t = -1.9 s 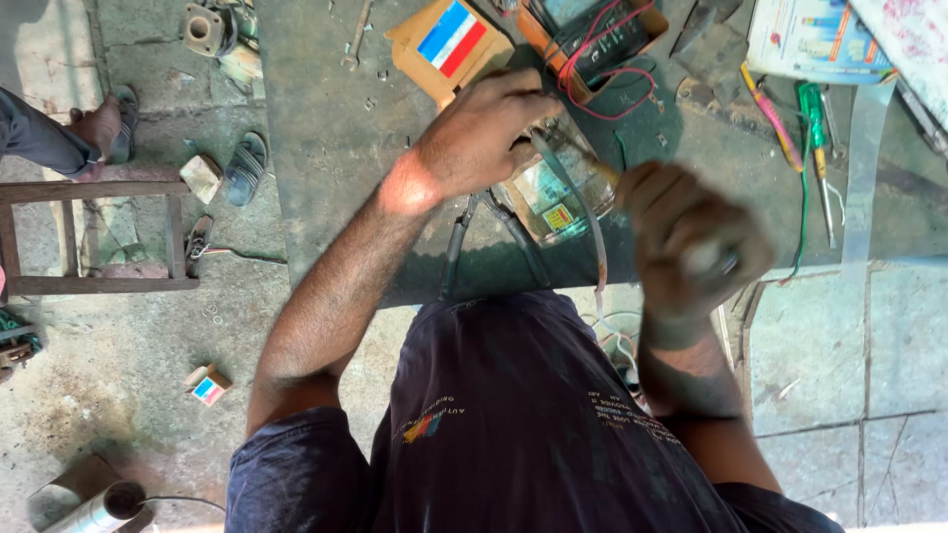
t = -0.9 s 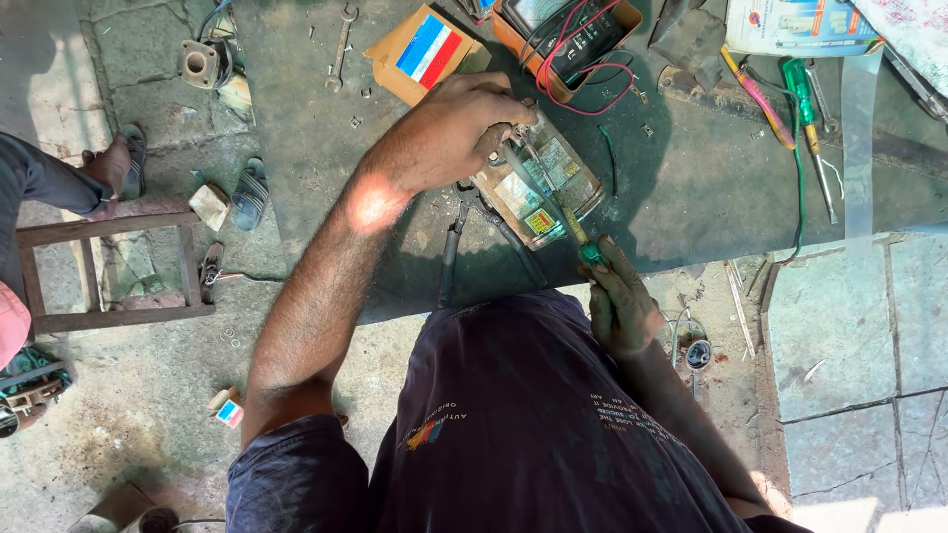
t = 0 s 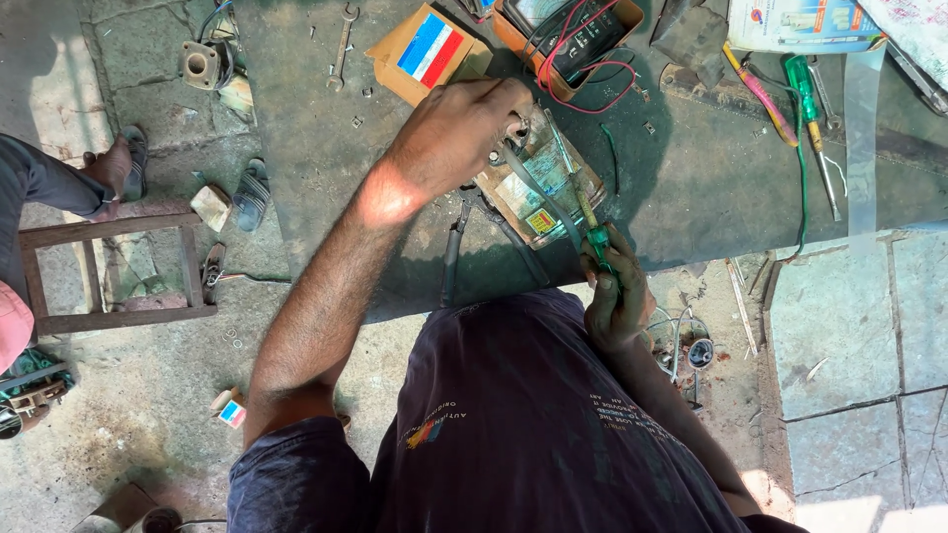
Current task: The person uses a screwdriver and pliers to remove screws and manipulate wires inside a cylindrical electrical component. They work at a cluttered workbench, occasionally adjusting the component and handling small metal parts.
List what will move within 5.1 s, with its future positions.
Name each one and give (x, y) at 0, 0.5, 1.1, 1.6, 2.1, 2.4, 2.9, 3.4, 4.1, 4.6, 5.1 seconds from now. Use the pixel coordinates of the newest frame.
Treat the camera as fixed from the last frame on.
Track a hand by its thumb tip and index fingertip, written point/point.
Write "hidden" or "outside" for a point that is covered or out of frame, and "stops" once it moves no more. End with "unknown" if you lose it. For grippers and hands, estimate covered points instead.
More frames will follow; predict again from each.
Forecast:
green-handled screwdriver: (587, 212) (585, 211) (592, 209) (591, 210) (592, 208) (592, 211) (680, 196) (536, 136) (424, 110) (398, 102) (393, 108)
cylindrical metal motor housing: (539, 182) (538, 182) (534, 176) (534, 176) (534, 176) (534, 176) (529, 171) (529, 171) (527, 172) (520, 173) (527, 175)
flat grey power cable: (551, 204) (550, 205) (531, 197) stops
small metal screw: hidden (521, 130) (411, 177) (398, 198) (393, 192) (374, 205) stops
left hand: (501, 122)/(523, 105) (513, 132)/(511, 115) (407, 197)/(402, 171) (389, 211)/(390, 184) (390, 205)/(387, 180) (489, 219)/(445, 149) (522, 188)/(473, 107) (520, 187)/(467, 111) (518, 188)/(468, 113) (505, 174)/(497, 92) (510, 164)/(496, 96)
right hand: (607, 275)/(610, 250) (606, 273)/(607, 248) (608, 276)/(613, 248) (603, 276)/(611, 243) (610, 273)/(614, 242) (607, 263)/(620, 243) (756, 213)/(848, 201) (577, 148)/(650, 62) (459, 139)/(439, 34) (436, 129)/(417, 20) (424, 140)/(415, 39)

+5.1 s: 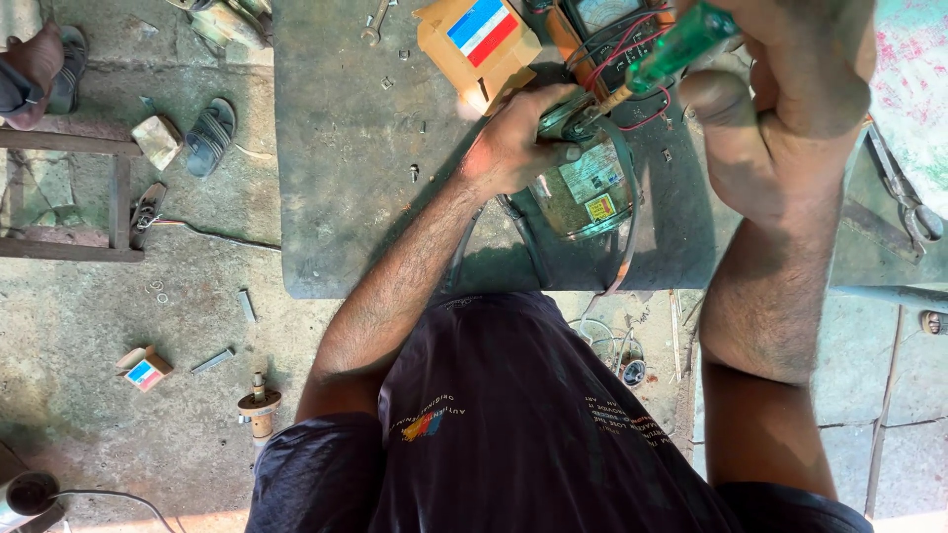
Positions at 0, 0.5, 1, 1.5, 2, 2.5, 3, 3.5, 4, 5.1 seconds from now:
green-handled screwdriver: (649, 71) (658, 75) (639, 88) (637, 72) (671, 55) (759, 103) (708, 144) (679, 168) (685, 171) (686, 190)
left hand: (579, 157)/(578, 86) (575, 153)/(573, 89) (576, 153)/(577, 84) (573, 153)/(576, 96) (577, 148)/(608, 84) (580, 149)/(607, 108) (602, 107)/(603, 77) (594, 131)/(576, 117) (608, 122)/(591, 88) (606, 123)/(599, 83)
right hand: (682, 113)/(714, 5) (688, 106)/(717, 8) (649, 109)/(670, 16) (681, 53)/outside (671, 88)/(718, 13) (798, 176)/(844, 88) (816, 193)/(814, 163) (672, 178)/(682, 140) (679, 184)/(686, 138) (678, 202)/(688, 155)

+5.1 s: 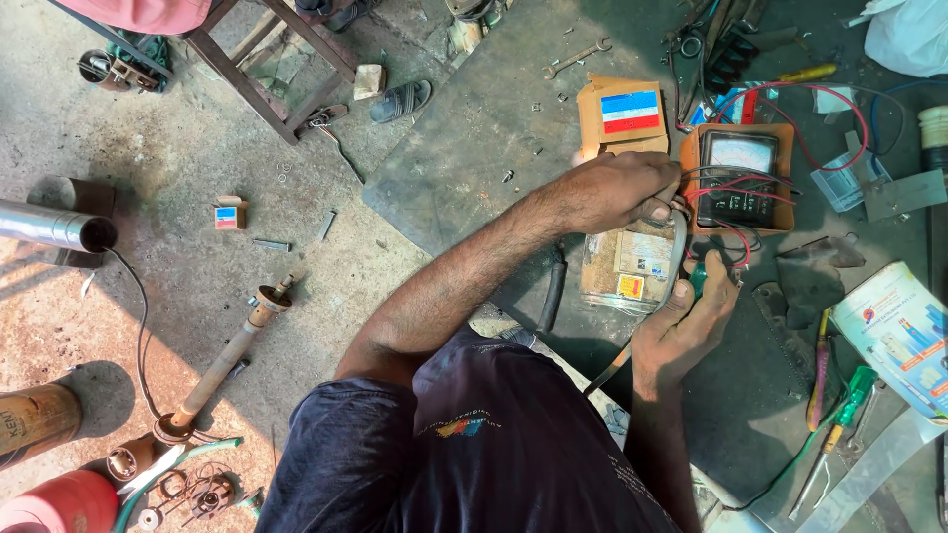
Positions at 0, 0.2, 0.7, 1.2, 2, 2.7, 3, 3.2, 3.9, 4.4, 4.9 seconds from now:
green-handled screwdriver: (698, 277) (698, 269) stops
cylindrical metal motor housing: (633, 256) (630, 249) (630, 241) stops
left hand: (666, 207)/(677, 178) (658, 206)/(648, 188) (640, 197)/(654, 188) (635, 203)/(645, 185) (639, 194)/(653, 177) (645, 196)/(656, 185) (648, 194)/(658, 184) (648, 196)/(657, 186) (648, 202)/(658, 191) (643, 204)/(655, 189) (637, 193)/(647, 185)
right hand: (685, 279)/(714, 251) (688, 274)/(717, 249) (688, 261)/(714, 238) (692, 258)/(720, 235) (696, 263)/(723, 241) stops

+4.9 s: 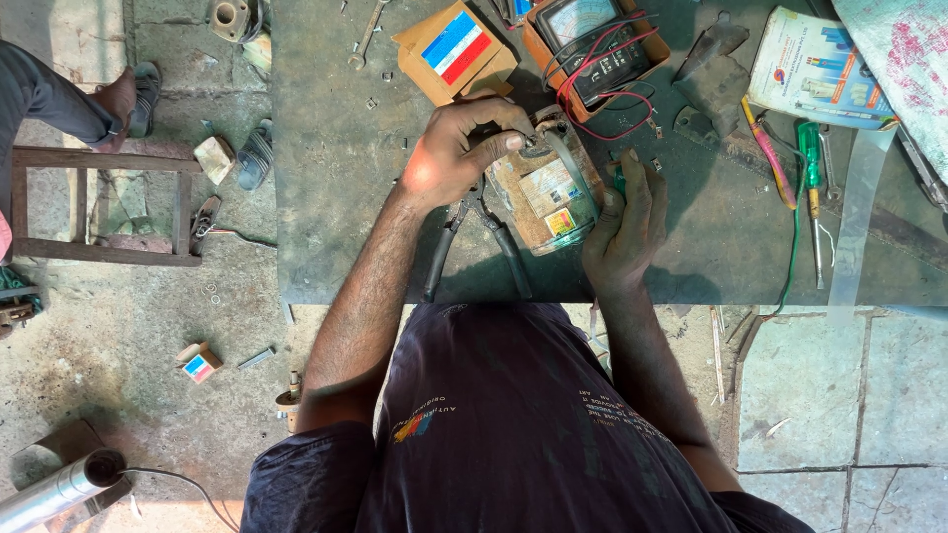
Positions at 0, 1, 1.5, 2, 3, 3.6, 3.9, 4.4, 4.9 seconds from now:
green-handled screwdriver: (618, 182) (618, 178) (618, 178) (622, 180) (630, 174) (564, 261) (469, 266) (477, 279) (471, 278)
small metal screw: hidden (524, 128) (396, 141) (364, 174) (370, 192) (418, 201) (460, 228) (458, 232) (458, 237)
left hand: (522, 145)/(527, 128) (522, 122)/(519, 128) (377, 143)/(389, 134) (331, 179)/(334, 170) (330, 187)/(352, 172) (401, 210)/(404, 202) (445, 236)/(448, 219) (435, 235)/(436, 224) (435, 241)/(438, 243)
right hand: (616, 189)/(629, 151) (616, 186)/(631, 146) (613, 185)/(633, 148) (613, 185)/(631, 146) (623, 183)/(645, 143) (518, 251)/(539, 218) (440, 255)/(447, 231) (442, 255)/(448, 237) (437, 257)/(443, 240)

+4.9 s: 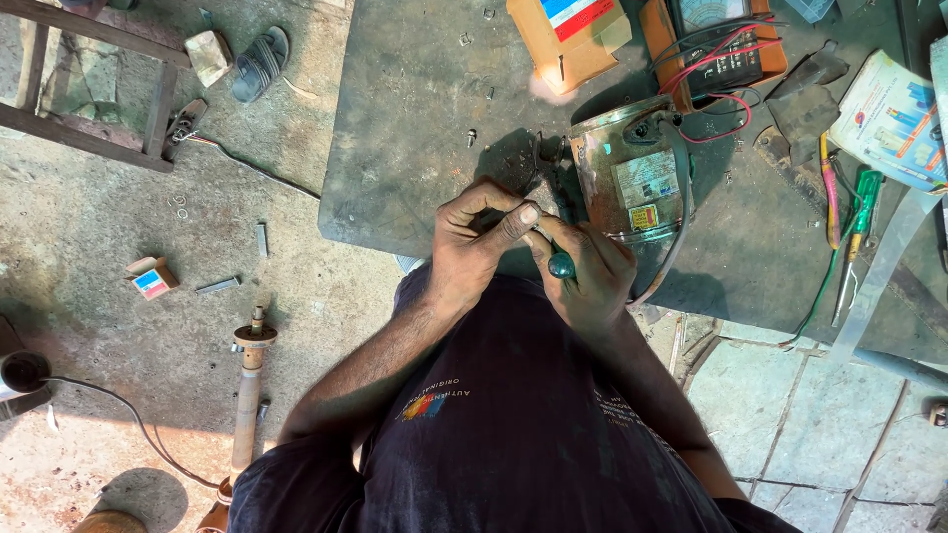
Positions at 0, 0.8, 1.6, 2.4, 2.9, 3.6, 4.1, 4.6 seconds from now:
green-handled screwdriver: (561, 265) (558, 268) (620, 277) (755, 290) (769, 234) (851, 277) (717, 177) (717, 177)
small metal screw: (536, 216) (530, 231) (422, 123) stops
left hand: (527, 217)/(525, 219) (519, 234)/(530, 231) (410, 144)/(395, 123) (413, 167)/(402, 151) (596, 175)/(591, 128) (657, 168)/(675, 84) (660, 176)/(654, 88) (654, 166)/(634, 69)
right hand: (525, 235)/(543, 219) (526, 240)/(537, 214) (587, 252)/(605, 228) (867, 378)/(806, 340) (933, 297)/(859, 271) outside (761, 230)/(763, 191) (696, 175)/(697, 162)

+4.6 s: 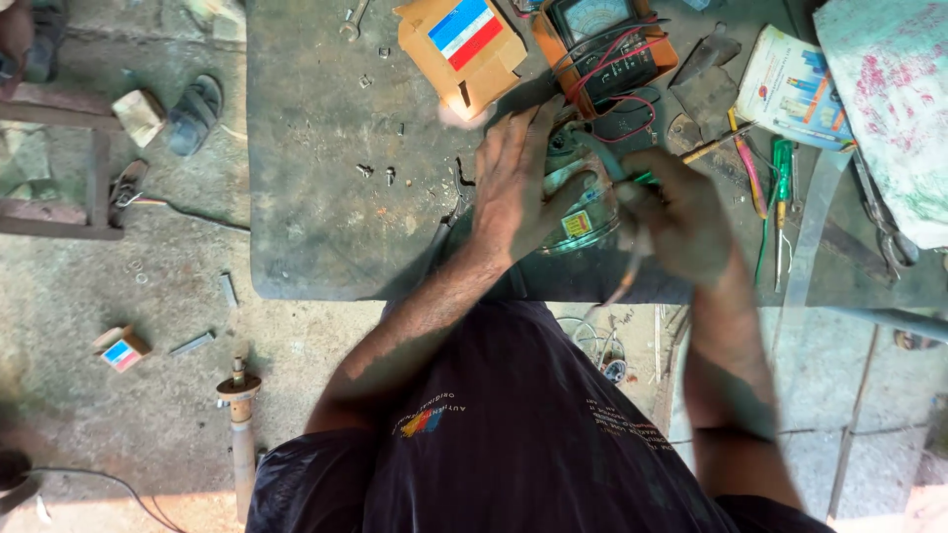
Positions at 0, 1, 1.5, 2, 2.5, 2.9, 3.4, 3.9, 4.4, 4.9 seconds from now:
flat grey power cable: (637, 215) (698, 212) (693, 223) (693, 202) (692, 203) (689, 209) (713, 225) (696, 191) stops
left hand: (588, 183)/(550, 99) (589, 161)/(569, 91) (595, 194)/(516, 66) (602, 186)/(529, 71) (599, 185)/(556, 85) (588, 176)/(565, 108) (586, 177)/(576, 111) (596, 174)/(583, 102) (595, 175)/(592, 108) (584, 171)/(579, 110)
right hand: (627, 186)/(627, 174) (639, 127)/(606, 115) (562, 149)/(601, 96) (579, 137)/(608, 125) (587, 122)/(602, 128) (631, 133)/(648, 162) (651, 134)/(632, 115) (497, 374)/(474, 332) (491, 373)/(466, 328) (526, 262)/(505, 218)

